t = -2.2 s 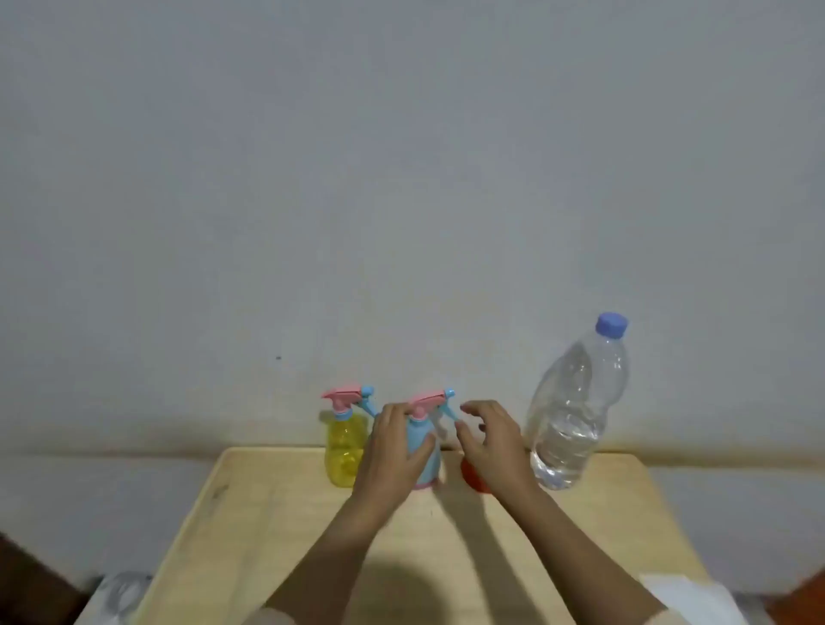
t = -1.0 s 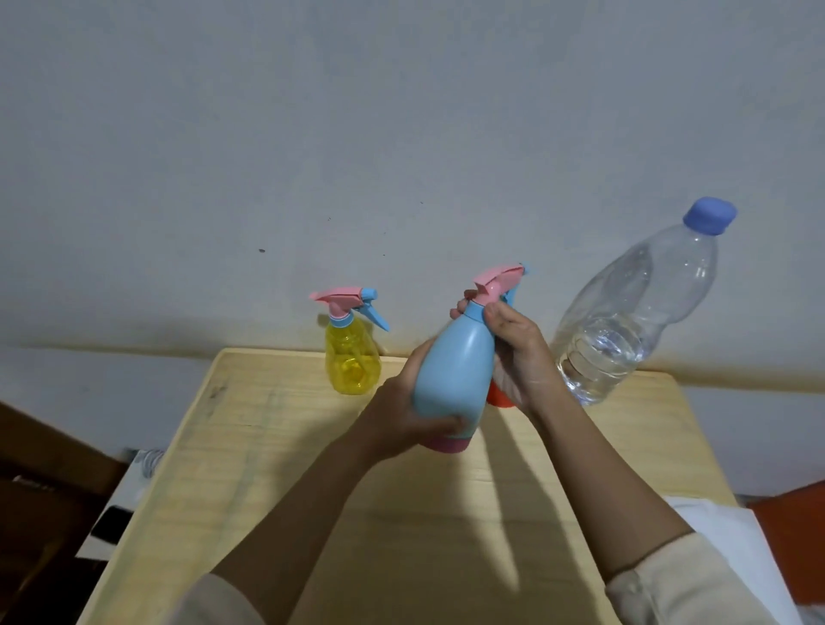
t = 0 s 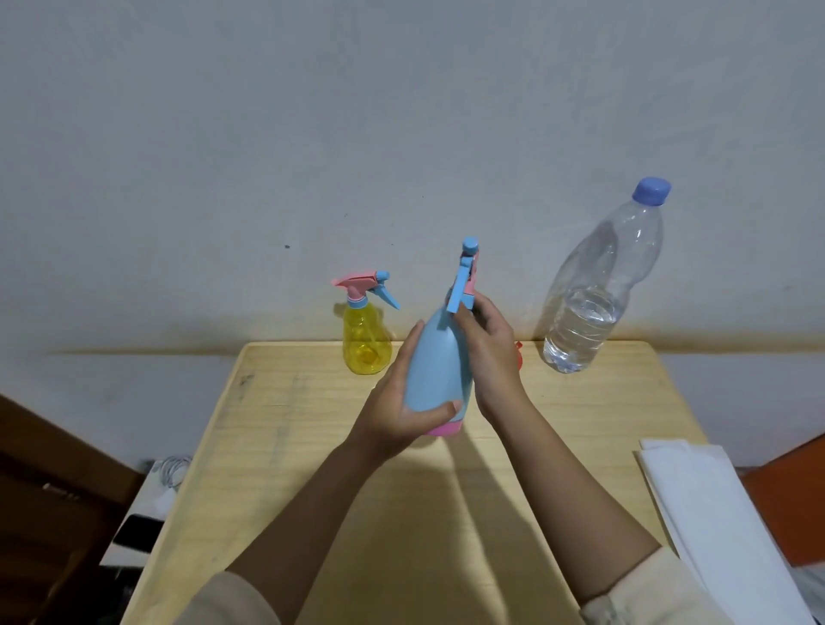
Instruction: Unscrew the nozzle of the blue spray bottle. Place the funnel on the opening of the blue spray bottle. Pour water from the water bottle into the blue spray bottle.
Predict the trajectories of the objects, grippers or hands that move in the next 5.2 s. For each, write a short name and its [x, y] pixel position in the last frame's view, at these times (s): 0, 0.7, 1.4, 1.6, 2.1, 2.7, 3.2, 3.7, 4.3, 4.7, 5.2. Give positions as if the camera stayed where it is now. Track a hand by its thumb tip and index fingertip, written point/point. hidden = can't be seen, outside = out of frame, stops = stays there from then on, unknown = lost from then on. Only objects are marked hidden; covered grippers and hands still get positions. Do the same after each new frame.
blue spray bottle: [438, 370] [408, 382] [418, 392] [418, 392] [415, 398] [416, 397] [416, 397] [415, 402] [412, 414] [423, 406] [423, 406]
pink and blue spray nozzle: [467, 273] [557, 209] [477, 406] [475, 403] [478, 409] stops
red funnel: [518, 354] [518, 354] [518, 354] [518, 354] [494, 350] [497, 355] [470, 362] [439, 352] [404, 353] [416, 354] [416, 354]
clear plastic water bottle: [606, 281] [606, 281] [606, 281] [606, 281] [606, 281] [606, 281] [606, 281] [606, 281] [606, 281] [606, 281] [616, 265]
left hand: [463, 402]/[429, 321] [431, 413]/[390, 345] [445, 425]/[399, 366] [447, 425]/[396, 365] [435, 427]/[397, 367] [436, 417]/[395, 369] [438, 409]/[406, 366] [431, 411]/[398, 368] [429, 413]/[397, 388] [523, 397]/[511, 366] [635, 266]/[599, 223]
right hand: [455, 301]/[450, 295] [527, 227]/[527, 216] [483, 425]/[494, 415] [487, 409]/[498, 398] [474, 365]/[508, 340] [479, 375]/[502, 343] [448, 391]/[474, 345] [413, 370]/[429, 304] [381, 373]/[390, 321] [536, 349]/[564, 319] [577, 301]/[614, 286]

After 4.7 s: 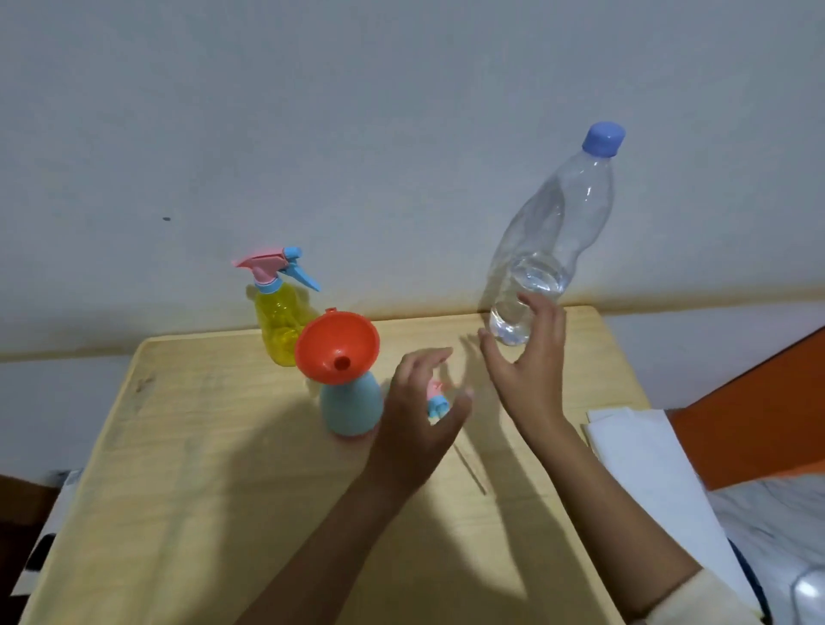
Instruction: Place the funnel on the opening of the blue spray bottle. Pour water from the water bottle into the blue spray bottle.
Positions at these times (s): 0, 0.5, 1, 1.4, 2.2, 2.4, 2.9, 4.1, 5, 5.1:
clear plastic water bottle: [557, 242] [564, 229] [584, 313] [602, 391] [609, 423] [604, 416] [608, 421] [613, 427] [610, 406] [597, 394]
blue bottle cap: [602, 139] [603, 142] [640, 207] [676, 298] [714, 309] [706, 306] [720, 311] [739, 266] [438, 481] [440, 484]
left hand: [463, 392]/[449, 355] [585, 230]/[545, 180] [601, 309]/[558, 243] [629, 407]/[580, 319] [708, 307]/[683, 271] [700, 302]/[687, 269] [735, 297]/[668, 274] [761, 242]/[686, 243] [462, 462]/[442, 434] [519, 423]/[502, 386]
right hand: [478, 331]/[508, 295] [523, 272]/[561, 252] [534, 348]/[577, 319] [530, 424]/[594, 389] [579, 406]/[637, 304] [570, 401]/[639, 302] [582, 405]/[633, 300] [567, 409]/[667, 320] [567, 434]/[663, 329] [548, 469]/[627, 355]

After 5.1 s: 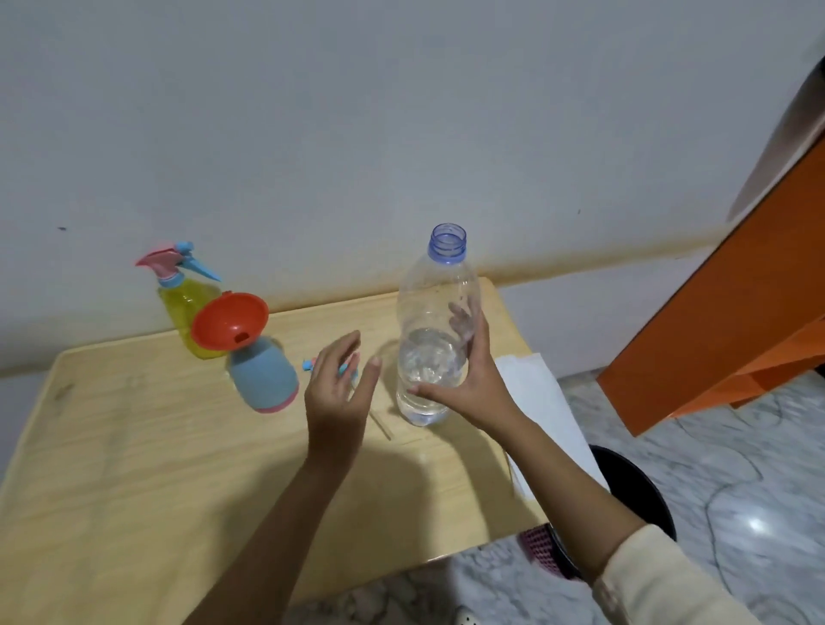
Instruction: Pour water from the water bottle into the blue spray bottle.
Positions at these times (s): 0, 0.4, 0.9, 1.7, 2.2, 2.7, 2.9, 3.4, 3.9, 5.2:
clear plastic water bottle: [437, 327] [427, 320] [336, 328] [338, 341] [337, 340] [339, 339] [340, 339] [340, 342] [334, 350] [465, 298]
left hand: [378, 359]/[362, 331] [456, 333]/[395, 256] [331, 326]/[262, 297] [312, 338]/[273, 327] [307, 339]/[276, 332] [311, 337]/[284, 328] [312, 338]/[287, 329] [311, 341]/[286, 333] [308, 341]/[276, 327] [488, 301]/[449, 230]
right hand: [406, 393]/[464, 297] [394, 382]/[437, 310] [389, 389]/[379, 301] [401, 388]/[377, 301] [400, 384]/[370, 301] [403, 380]/[370, 298] [405, 379]/[372, 299] [405, 380]/[371, 299] [393, 399]/[371, 313] [427, 357]/[469, 290]

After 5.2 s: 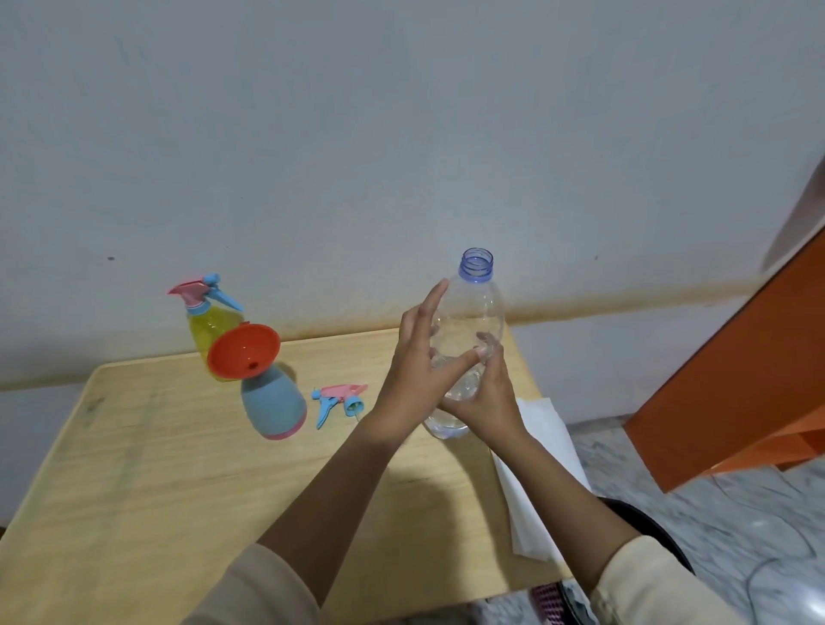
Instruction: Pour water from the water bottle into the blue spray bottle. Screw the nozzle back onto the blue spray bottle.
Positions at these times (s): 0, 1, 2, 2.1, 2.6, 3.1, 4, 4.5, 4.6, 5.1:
pink and blue spray nozzle: [339, 397] [339, 397] [339, 397] [339, 397] [339, 397] [343, 398] [299, 287] [243, 301] [258, 335] [272, 351]
red funnel: [244, 352] [244, 352] [268, 324] [314, 322] [380, 391] [392, 380] stops
left hand: [486, 348]/[450, 278] [260, 420]/[230, 404] [271, 392]/[257, 363] [271, 392]/[256, 365] [264, 395]/[255, 368] [265, 399]/[249, 371] [252, 407]/[248, 379] [254, 406]/[247, 380] [251, 406]/[245, 379] [286, 417]/[248, 381]
right hand: [429, 397]/[475, 333] [285, 417]/[315, 374] [237, 354]/[288, 298] [284, 347]/[335, 300] [351, 403]/[395, 373] [335, 414]/[347, 396] [264, 312]/[272, 294] [205, 324]/[214, 307] [227, 355]/[235, 342] [244, 369]/[251, 368]

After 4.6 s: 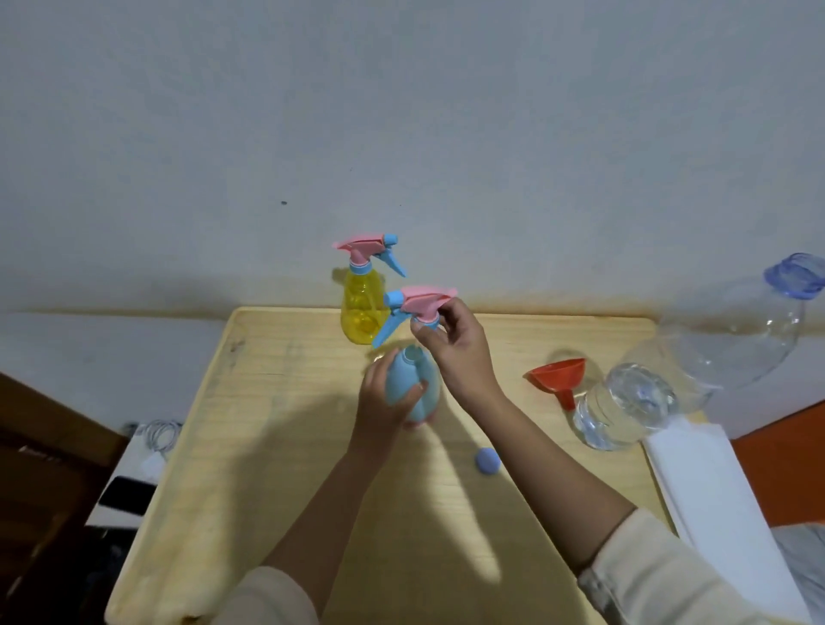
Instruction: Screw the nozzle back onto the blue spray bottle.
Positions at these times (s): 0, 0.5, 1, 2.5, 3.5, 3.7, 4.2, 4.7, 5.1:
blue spray bottle: [414, 384] [416, 380] [430, 372] [429, 338] [441, 360] [440, 370] [438, 372] [445, 378] [435, 373]
pink and blue spray nozzle: [419, 305] [421, 321] [444, 307] [467, 206] [497, 221] [503, 235] [459, 220] [516, 250] [519, 268]
left hand: [422, 383]/[404, 350] [438, 397]/[401, 352] [446, 392]/[411, 345] [448, 366]/[412, 271] [463, 382]/[419, 289] [462, 394]/[420, 300] [463, 390]/[412, 301] [467, 406]/[428, 316] [469, 416]/[409, 319]
right hand: [413, 327]/[418, 314] [415, 342]/[419, 341] [437, 334]/[436, 323] [456, 244]/[436, 237] [454, 267]/[459, 260] [447, 277]/[464, 260] [452, 290]/[488, 281] [458, 286]/[472, 289] [466, 296]/[460, 309]

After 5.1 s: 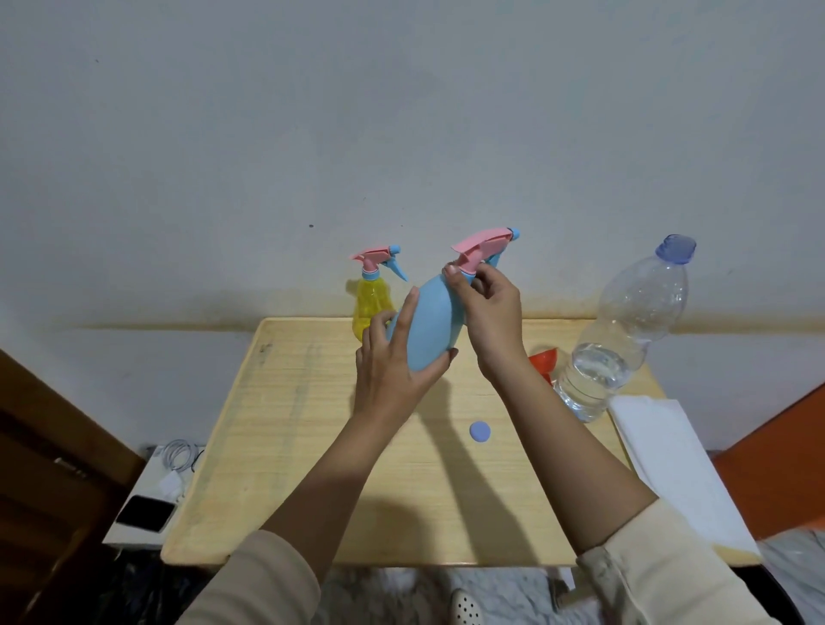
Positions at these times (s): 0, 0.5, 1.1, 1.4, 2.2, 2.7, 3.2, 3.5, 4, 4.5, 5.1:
blue spray bottle: [429, 323] [447, 345] [404, 391] [375, 432] [336, 535] [325, 547] [323, 547] [337, 518] [427, 337] [443, 307] [434, 304]
pink and blue spray nozzle: [483, 247] [481, 259] [425, 303] [387, 335] [329, 423] [322, 429] [306, 430] [329, 408] [440, 284] [454, 269] [449, 267]
left hand: [454, 351]/[410, 285] [472, 389]/[429, 308] [438, 428]/[373, 366] [409, 469]/[343, 406] [274, 485]/[254, 489] [265, 490]/[246, 498] [263, 483]/[245, 491] [285, 461]/[265, 464] [439, 362]/[415, 322] [453, 319]/[445, 295] [445, 307]/[428, 298]
right hand: [447, 264]/[445, 275] [455, 280]/[453, 291] [409, 325]/[435, 309] [357, 336]/[369, 341] [317, 436]/[320, 446] [312, 445]/[303, 454] [305, 449]/[300, 453] [319, 425]/[322, 429] [417, 290]/[441, 271] [440, 279]/[464, 267] [433, 275]/[464, 264]

